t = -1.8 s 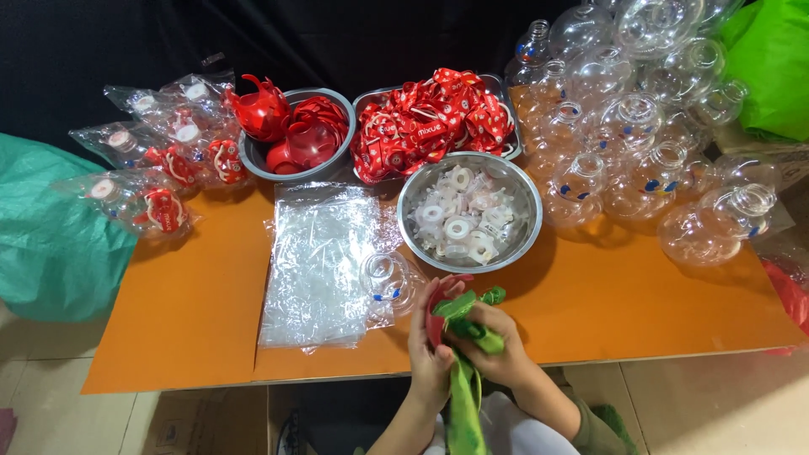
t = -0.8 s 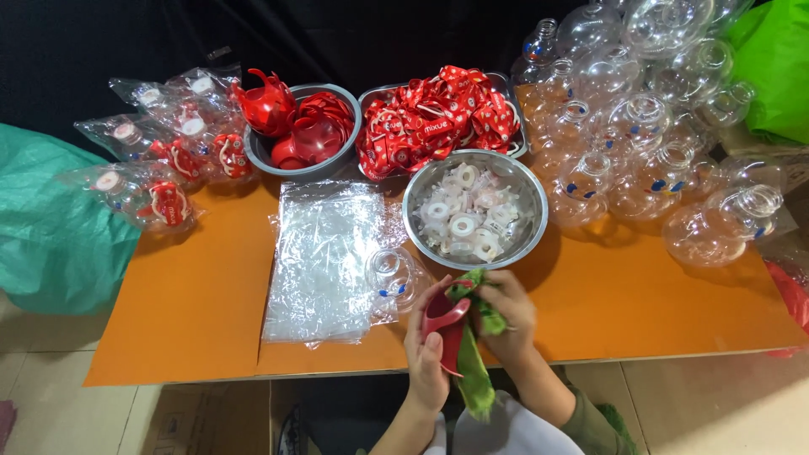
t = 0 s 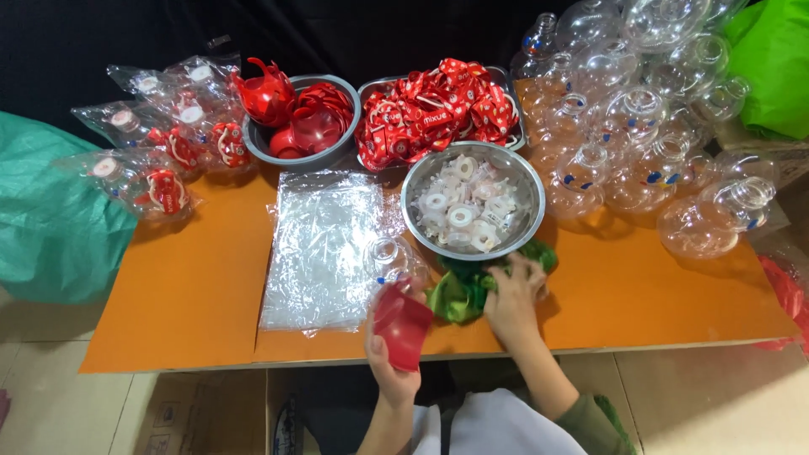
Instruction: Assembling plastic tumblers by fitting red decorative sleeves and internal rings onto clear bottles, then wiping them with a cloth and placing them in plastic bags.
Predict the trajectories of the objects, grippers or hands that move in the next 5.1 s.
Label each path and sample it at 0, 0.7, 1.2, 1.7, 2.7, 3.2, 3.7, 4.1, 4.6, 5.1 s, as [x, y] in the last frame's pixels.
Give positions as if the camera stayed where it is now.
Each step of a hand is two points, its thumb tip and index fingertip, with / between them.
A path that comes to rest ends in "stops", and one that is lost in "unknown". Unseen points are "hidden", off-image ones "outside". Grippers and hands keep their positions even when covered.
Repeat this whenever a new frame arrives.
red plastic sleeve: [402, 326] [412, 327] [460, 296] [473, 288] [466, 300] [419, 326] [413, 301] [412, 300] [409, 294] [405, 292]
green cloth: [480, 286] [509, 282] stops
left hand: [383, 335]/[390, 288] [432, 375]/[386, 304] [394, 323]/[368, 278] [392, 264]/[395, 237] [387, 268]/[393, 246] [396, 313]/[400, 320] [392, 290]/[389, 307] [392, 281]/[388, 300] [385, 276]/[384, 296] [381, 268]/[382, 287]
right hand: [500, 294]/[486, 273] [447, 354]/[428, 321] [486, 304]/[480, 296] [498, 290]/[490, 284] [489, 301]/[482, 294] [426, 307]/[433, 317] [416, 278]/[423, 286] [415, 266]/[421, 277] [419, 261]/[422, 272] [422, 255]/[420, 266]

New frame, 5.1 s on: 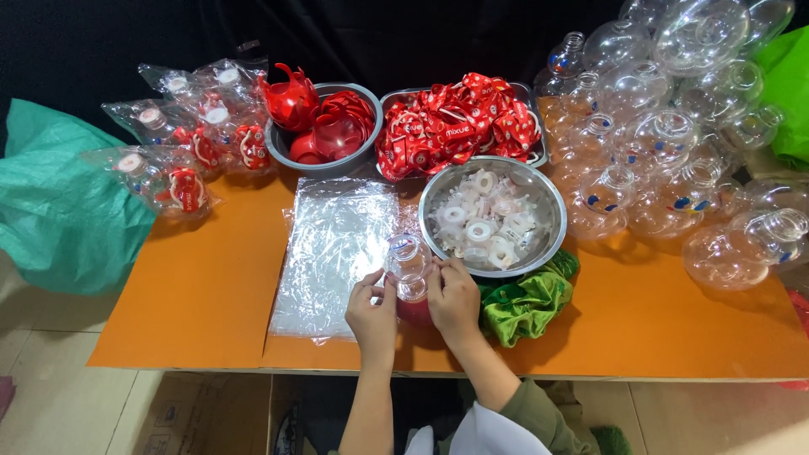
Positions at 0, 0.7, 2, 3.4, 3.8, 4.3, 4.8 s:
red plastic sleeve: [413, 305] [414, 301] [409, 284] [391, 285] stops
clear plastic bottle: [407, 262] [407, 262] [409, 262] [391, 269] stops
left hand: [392, 279]/[391, 298] [389, 281]/[392, 295] [352, 274]/[369, 260] [490, 234]/[481, 215] [486, 224]/[480, 211] [460, 216]/[474, 200] [495, 229]/[478, 202]
right hand: [433, 269]/[431, 280] [435, 259]/[433, 274] [447, 294]/[429, 267] [503, 215]/[495, 199] [496, 223]/[485, 200] [522, 203]/[521, 177] [527, 200]/[515, 185]

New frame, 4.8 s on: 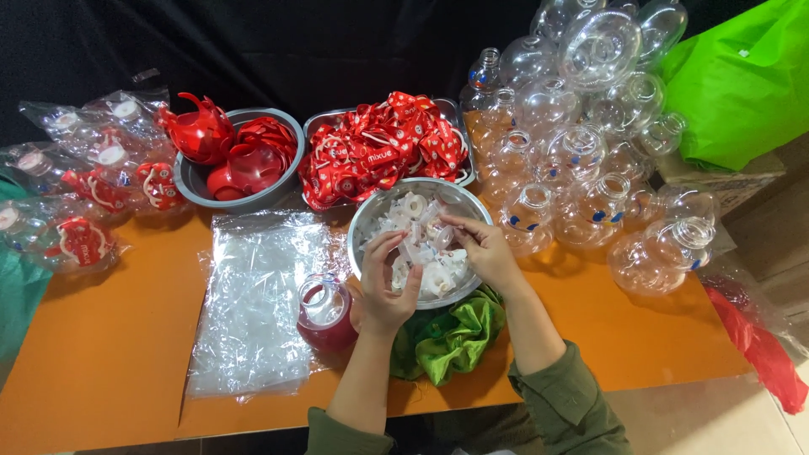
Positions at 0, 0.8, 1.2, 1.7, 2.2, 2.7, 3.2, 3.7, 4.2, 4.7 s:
green cloth: [451, 337] [451, 337] [455, 326] [440, 311] [438, 313] stops
white plastic ring: [397, 267] [389, 263] [388, 263] [390, 254] [398, 244] [401, 250] [401, 252] [394, 258] [388, 262] [387, 258]
left hand: [419, 262]/[398, 235] [404, 253]/[383, 237] [400, 254]/[373, 230] [386, 250]/[380, 235] [392, 253]/[382, 241] [392, 259]/[395, 265] [389, 257]/[394, 262] [390, 269]/[387, 248] [401, 266]/[371, 233] [400, 263]/[366, 233]
right hand: [455, 225]/[442, 210] [476, 300]/[495, 300] [483, 278]/[489, 283] [416, 277]/[429, 248] [428, 266]/[414, 247] [420, 263]/[399, 246] [419, 269]/[399, 254] [410, 271]/[390, 256] [414, 273]/[396, 262] [414, 273]/[397, 262]

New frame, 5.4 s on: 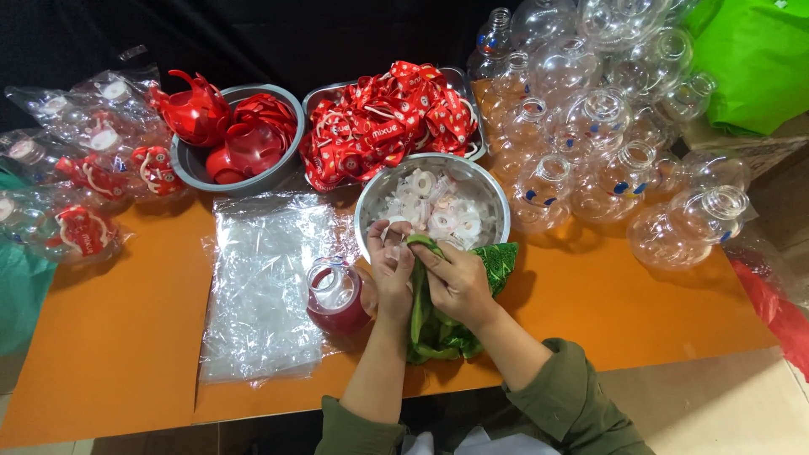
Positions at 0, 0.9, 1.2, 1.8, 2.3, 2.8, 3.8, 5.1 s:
white plastic ring: [397, 240] [401, 245] [401, 238] [396, 247] [397, 261] [388, 262] [406, 248] [394, 242]
left hand: [407, 253]/[386, 224] [400, 260]/[384, 226] [403, 256]/[381, 213] [410, 257]/[391, 224] [398, 267]/[389, 233] [383, 272]/[383, 222] [409, 258]/[400, 206] [372, 246]/[394, 219]
right hand: [426, 255]/[404, 245] [430, 258]/[408, 248] [430, 255]/[412, 239] [420, 267]/[407, 247] [418, 267]/[405, 249] [413, 278]/[397, 262] [429, 264]/[419, 244] [424, 270]/[398, 254]

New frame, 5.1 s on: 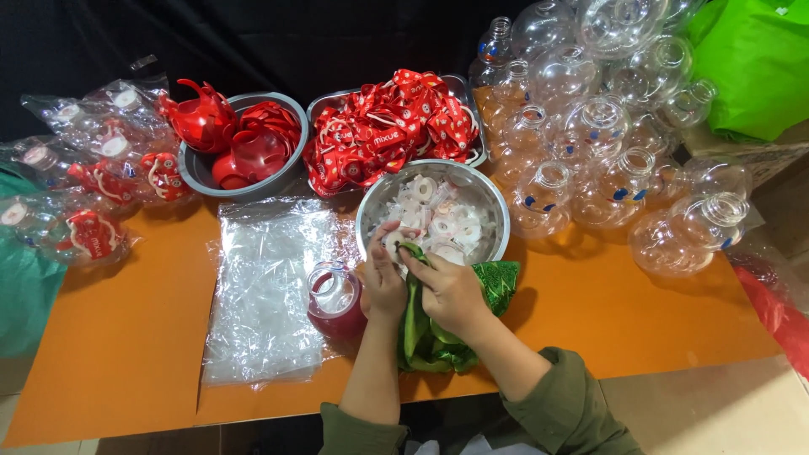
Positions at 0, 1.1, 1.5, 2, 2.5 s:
white plastic ring: [396, 246] [406, 258] [401, 265] [395, 267] [394, 270]
left hand: [373, 250]/[396, 223] [375, 246]/[406, 239] [371, 252]/[406, 245] stops
right hand: [426, 274]/[399, 258] [446, 263]/[408, 256] [439, 262]/[400, 260] [428, 267]/[395, 270] [420, 275]/[386, 277]

